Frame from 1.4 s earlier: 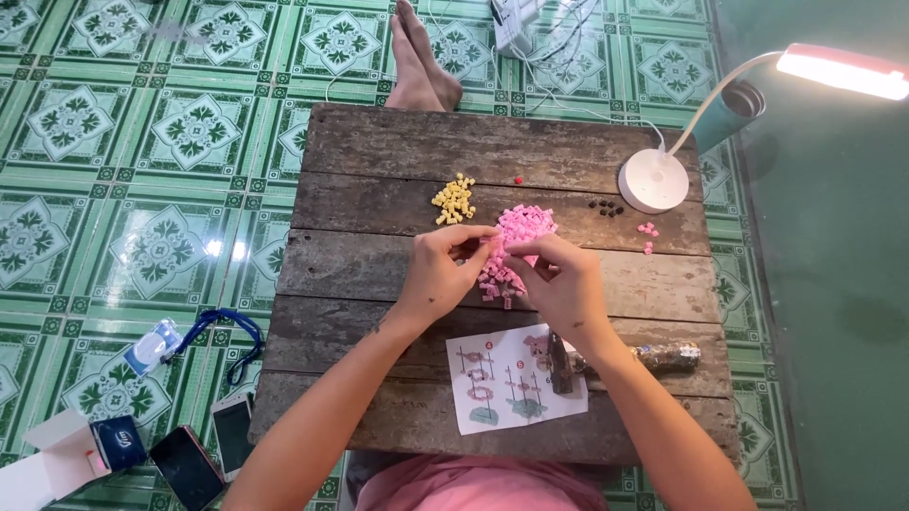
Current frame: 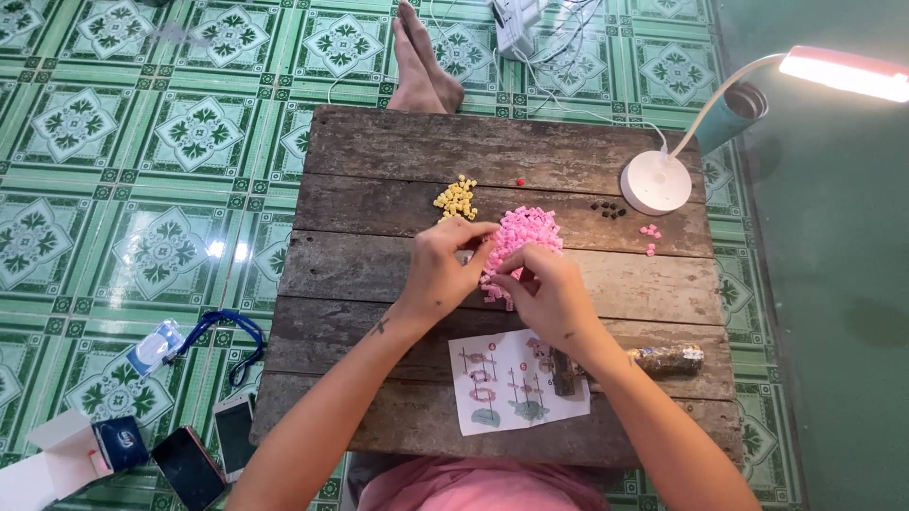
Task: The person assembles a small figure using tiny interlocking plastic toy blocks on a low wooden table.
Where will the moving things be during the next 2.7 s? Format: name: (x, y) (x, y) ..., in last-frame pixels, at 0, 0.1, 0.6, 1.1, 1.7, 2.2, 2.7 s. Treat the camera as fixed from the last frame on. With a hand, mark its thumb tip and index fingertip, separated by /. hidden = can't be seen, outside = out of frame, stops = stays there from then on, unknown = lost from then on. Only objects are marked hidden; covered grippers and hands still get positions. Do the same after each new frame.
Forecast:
small pink block assembly: (493, 236) (491, 234) (504, 248) (497, 234) (505, 247) (499, 259) (496, 243)
tiny pink block: (494, 275) (499, 268) (511, 249) hidden hidden hidden hidden
left hand: (494, 243)/(499, 227) (489, 243)/(496, 221) (501, 252)/(508, 237) (495, 244)/(500, 226) (499, 254)/(505, 237) (502, 264)/(509, 246) (496, 248)/(503, 231)
right hand: (499, 275)/(499, 268) (499, 274)/(499, 260) (512, 252)/(509, 242) (509, 252)/(508, 236) (512, 257)/(510, 253) (510, 266)/(502, 262) (533, 253)/(533, 236)

